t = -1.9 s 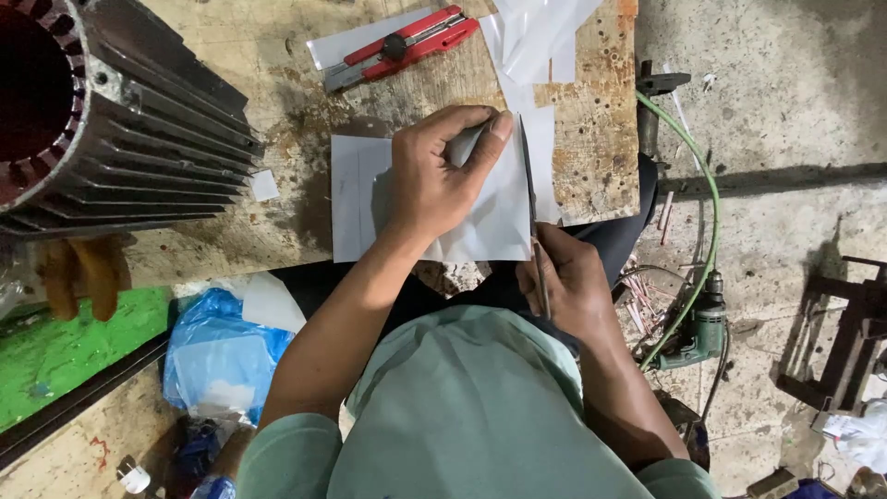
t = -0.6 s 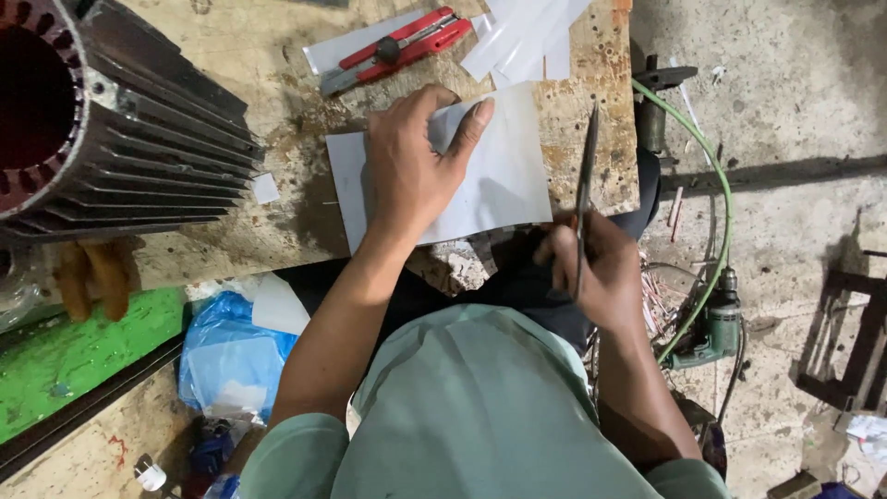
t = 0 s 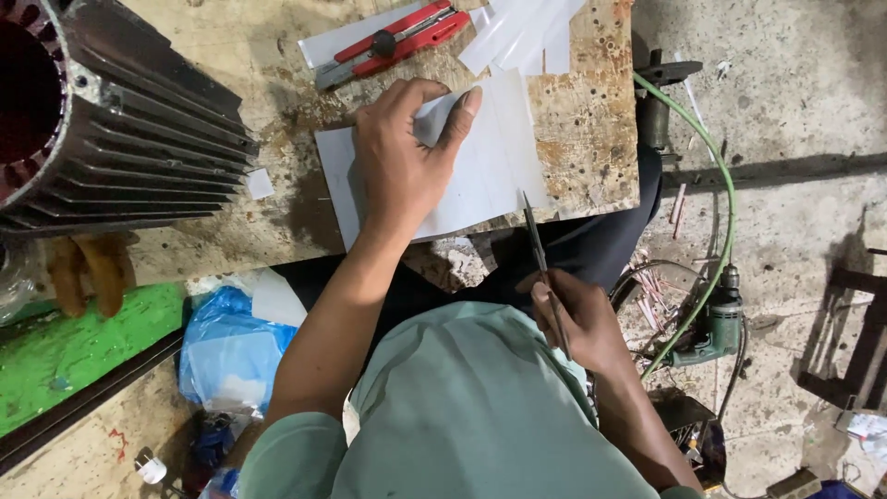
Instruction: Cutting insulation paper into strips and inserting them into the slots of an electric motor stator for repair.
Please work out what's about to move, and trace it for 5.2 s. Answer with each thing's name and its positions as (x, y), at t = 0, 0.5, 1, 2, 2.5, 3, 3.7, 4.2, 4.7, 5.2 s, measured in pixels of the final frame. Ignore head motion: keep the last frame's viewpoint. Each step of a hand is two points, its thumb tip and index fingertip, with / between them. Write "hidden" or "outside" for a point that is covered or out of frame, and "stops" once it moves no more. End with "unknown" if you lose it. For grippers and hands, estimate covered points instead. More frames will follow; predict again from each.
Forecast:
metal scissors: (539, 259) (535, 256) (535, 256) (533, 250) (530, 238) (528, 232) (525, 225) (527, 223) (523, 215) (520, 205)
left hand: (478, 102)/(450, 108) (474, 97)/(448, 108) (473, 96)/(449, 117) (468, 95)/(456, 115) (468, 98)/(459, 113) (466, 98)/(459, 119) (463, 98)/(455, 131) (467, 103)/(462, 129) (465, 103)/(463, 120) (468, 105)/(462, 128)
right hand: (534, 284)/(520, 298) (531, 282)/(515, 295) (532, 283)/(515, 296) (527, 274)/(511, 283) (525, 265)/(508, 273) (521, 258)/(505, 263) (516, 253)/(501, 259) (519, 251)/(505, 254) (510, 240)/(521, 277) (506, 230)/(520, 267)

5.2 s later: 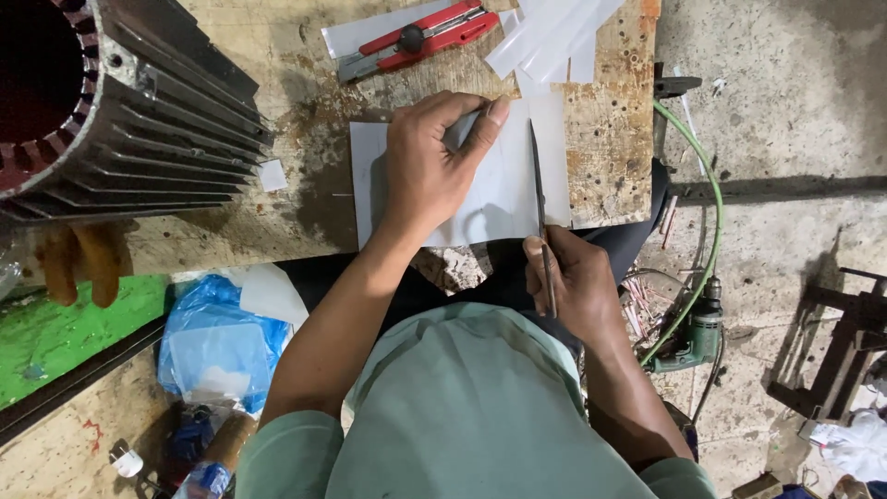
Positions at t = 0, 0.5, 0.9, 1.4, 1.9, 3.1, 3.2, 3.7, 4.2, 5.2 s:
metal scissors: (542, 213) (541, 208) (541, 206) (541, 204) (540, 199) (532, 287) (532, 282) (529, 265) stops
white insulation paper sheet: (460, 173) (459, 174) (460, 177) (460, 177) (457, 182) (442, 162) stops
left hand: (505, 111)/(492, 133) (499, 111)/(494, 127) (504, 117)/(492, 138) (505, 117)/(491, 138) (510, 122)/(500, 133) (486, 100)/(456, 103) stops
right hand: (528, 238)/(537, 275) (529, 232)/(538, 276) (529, 229)/(531, 263) (529, 227)/(530, 261) (535, 222)/(522, 258) (525, 318)/(516, 313) (528, 301)/(513, 307) (524, 287)/(507, 303) (528, 292)/(509, 302) (527, 294)/(507, 302)

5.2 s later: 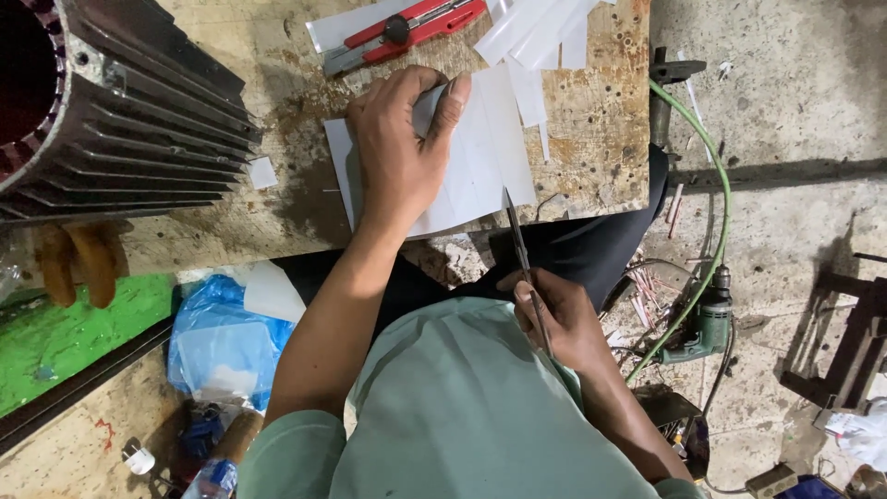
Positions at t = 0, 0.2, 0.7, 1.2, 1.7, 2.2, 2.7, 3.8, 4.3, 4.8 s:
metal scissors: (523, 258) (522, 258) (523, 258) (523, 257) (521, 257) (520, 250) (520, 248) (513, 231) stops
right hand: (519, 287)/(501, 295) (517, 286)/(501, 294) (516, 284)/(501, 293) (518, 284)/(502, 292) (517, 284)/(500, 293) (516, 280)/(500, 287) (517, 281)/(498, 283) (507, 263)/(486, 269) (506, 256)/(483, 265) (501, 255)/(503, 281)

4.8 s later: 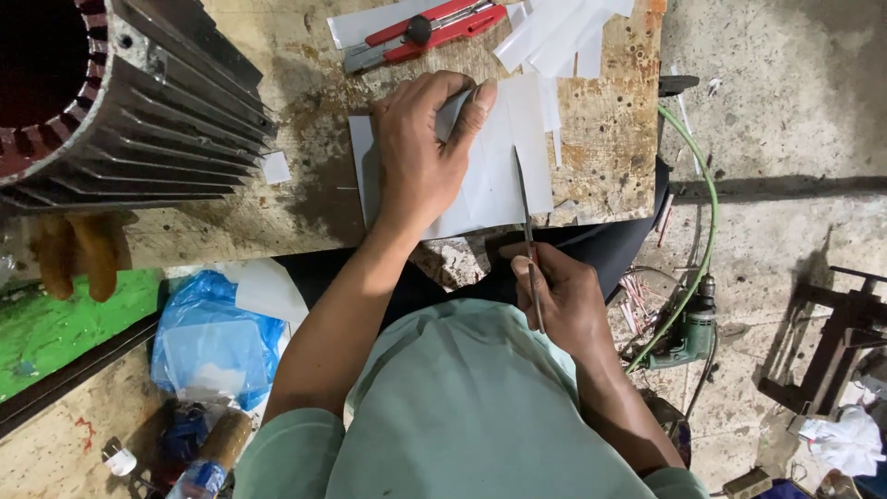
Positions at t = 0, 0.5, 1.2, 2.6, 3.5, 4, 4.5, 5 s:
metal scissors: (528, 227) (526, 215) (524, 202) (525, 197) (582, 186) (562, 267) (523, 287) (533, 275)
white insulation paper sheet: (453, 159) (451, 160) (451, 165) (446, 172) (469, 169) stops
left hand: (490, 99)/(471, 101) (488, 101)/(472, 101) (492, 104)/(476, 102) (500, 110)/(485, 116) (499, 106)/(477, 100) (526, 128)/(489, 108) (521, 118)/(483, 102) (508, 107)/(483, 109)
right hand: (516, 257)/(516, 283) (514, 241)/(500, 262) (509, 231)/(518, 270) (514, 226)/(524, 266) (538, 215)/(542, 216) (551, 296)/(534, 290) (522, 315)/(526, 323) (528, 297)/(509, 310)

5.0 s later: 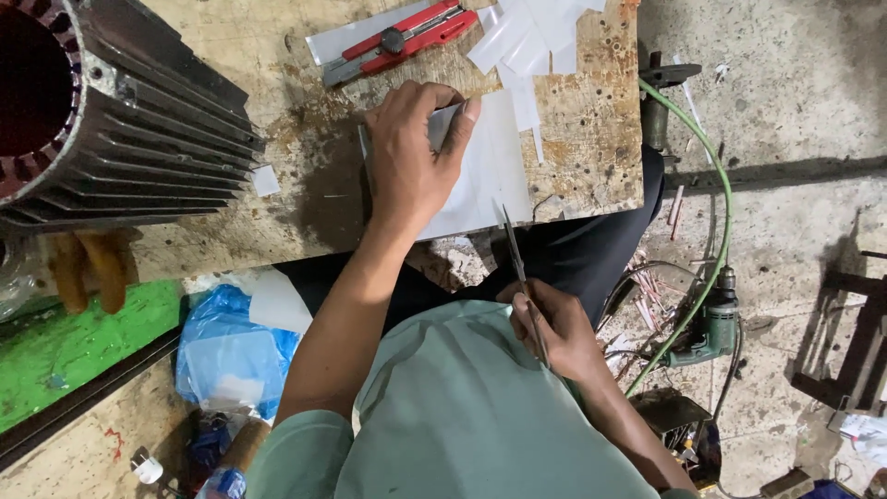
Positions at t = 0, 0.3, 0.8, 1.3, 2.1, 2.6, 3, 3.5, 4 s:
metal scissors: (520, 272) (522, 268) (518, 265) (517, 266) (518, 258) (514, 254) (511, 241) (510, 236) (509, 233)
right hand: (514, 293)/(499, 308) (515, 294)/(500, 308) (512, 291)/(497, 308) (513, 294)/(497, 309) (514, 287)/(496, 294) (510, 285)/(492, 286) (508, 273)/(492, 282) (504, 267)/(510, 304) (504, 263)/(481, 272)

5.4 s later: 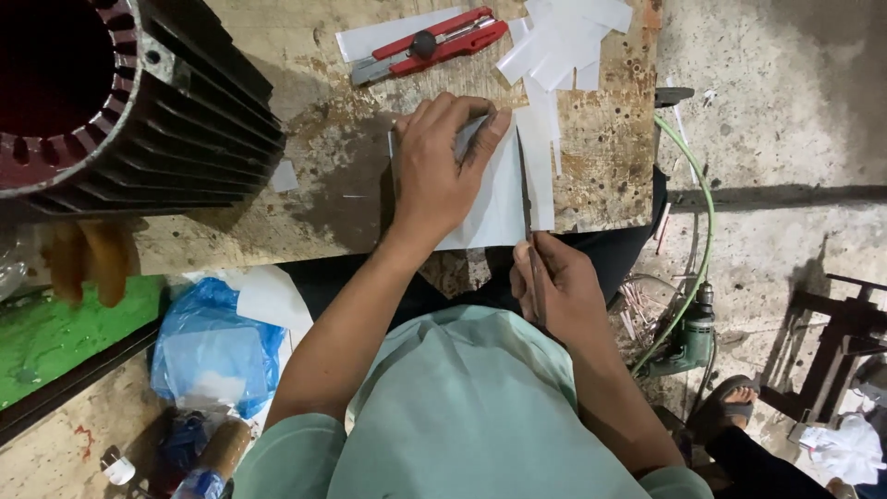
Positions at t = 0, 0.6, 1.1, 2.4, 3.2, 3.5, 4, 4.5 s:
metal scissors: (528, 219) (526, 213) (524, 208) (669, 187) (568, 233) (548, 231) (563, 228) (558, 226)
white insulation paper sheet: (464, 180) (465, 180) (461, 180) (575, 137) (536, 57) (506, 60) (519, 74) (517, 76)
left hand: (501, 122)/(494, 119) (492, 118)/(496, 117) (495, 111)/(494, 119) (547, 229)/(511, 152) (558, 143)/(526, 116) (535, 142)/(502, 109) (557, 157)/(522, 113) (557, 154)/(525, 119)
right hand: (517, 244)/(521, 279) (513, 241)/(515, 277) (509, 232)/(515, 279) (606, 206)/(602, 223) (558, 260)/(536, 278) (539, 266)/(536, 293) (556, 262)/(536, 292) (549, 268)/(531, 290)

